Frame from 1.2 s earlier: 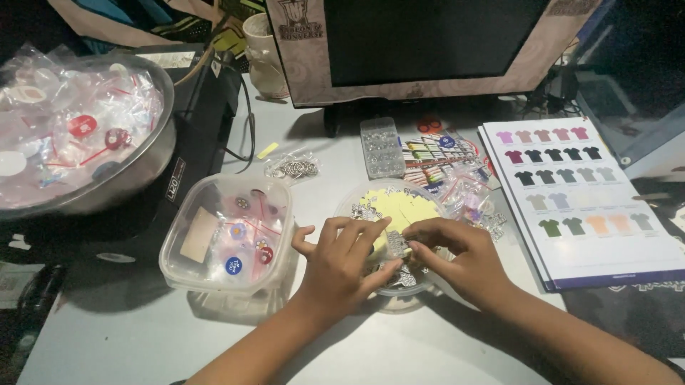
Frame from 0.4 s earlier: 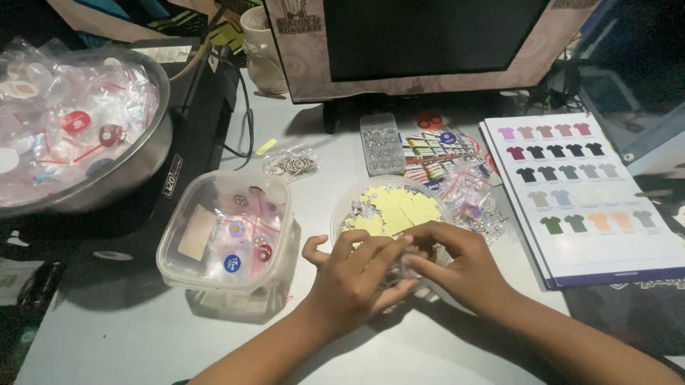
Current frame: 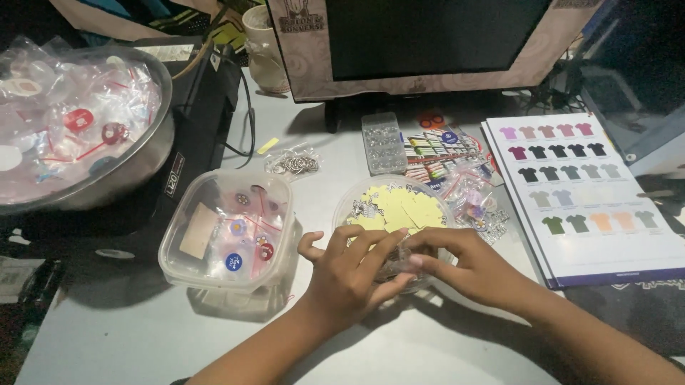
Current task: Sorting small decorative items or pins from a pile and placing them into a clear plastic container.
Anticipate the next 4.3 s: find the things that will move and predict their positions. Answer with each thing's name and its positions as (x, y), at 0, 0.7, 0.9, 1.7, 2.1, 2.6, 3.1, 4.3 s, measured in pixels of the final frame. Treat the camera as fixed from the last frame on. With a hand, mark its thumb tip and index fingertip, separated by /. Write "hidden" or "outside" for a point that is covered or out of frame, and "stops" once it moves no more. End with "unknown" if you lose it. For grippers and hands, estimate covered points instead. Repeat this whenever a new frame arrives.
small clear zip bag with blue pin: (392, 266) (372, 251) (369, 243) (374, 245) (378, 248) (380, 249) (380, 251) (378, 258)
black-and-white patterned sticker: hidden hidden hidden (415, 220) (408, 231) (407, 232) (401, 241) (434, 231)
left hand: (411, 269)/(402, 234) (403, 255)/(385, 217) (394, 252)/(381, 211) (390, 251)/(385, 214) (394, 251)/(387, 215) (399, 254)/(391, 215) (400, 254)/(389, 216) (386, 241)/(386, 240)
right hand: (412, 258)/(402, 257) (420, 228)/(420, 212) (408, 250)/(409, 227) (420, 231)/(422, 222) (420, 238)/(415, 216) (419, 238)/(418, 216) (411, 247)/(410, 225) (431, 227)/(431, 219)

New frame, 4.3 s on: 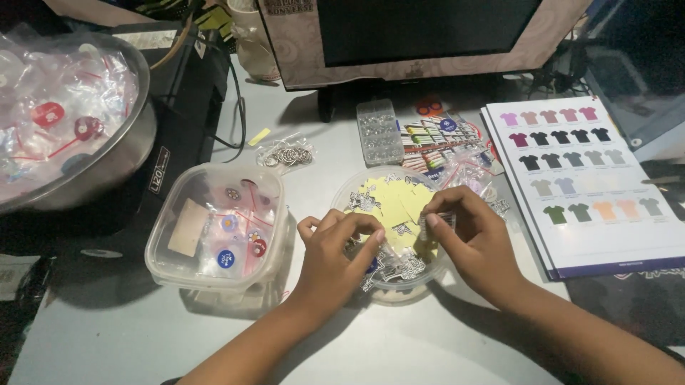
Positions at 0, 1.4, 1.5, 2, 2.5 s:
small clear zip bag with blue pin: (374, 255) (385, 259) (385, 259) (386, 258) (390, 259)
black-and-white patterned sticker: (431, 225) (405, 244) (405, 247) (409, 248) (422, 243)
left hand: (382, 236)/(381, 235) (390, 243)/(390, 239) (390, 243)/(387, 238) (390, 242)/(387, 237) (419, 286)/(400, 238)
right hand: (429, 221)/(428, 213) (404, 249)/(394, 231) (405, 248)/(394, 234) (408, 248)/(395, 234) (406, 243)/(407, 243)

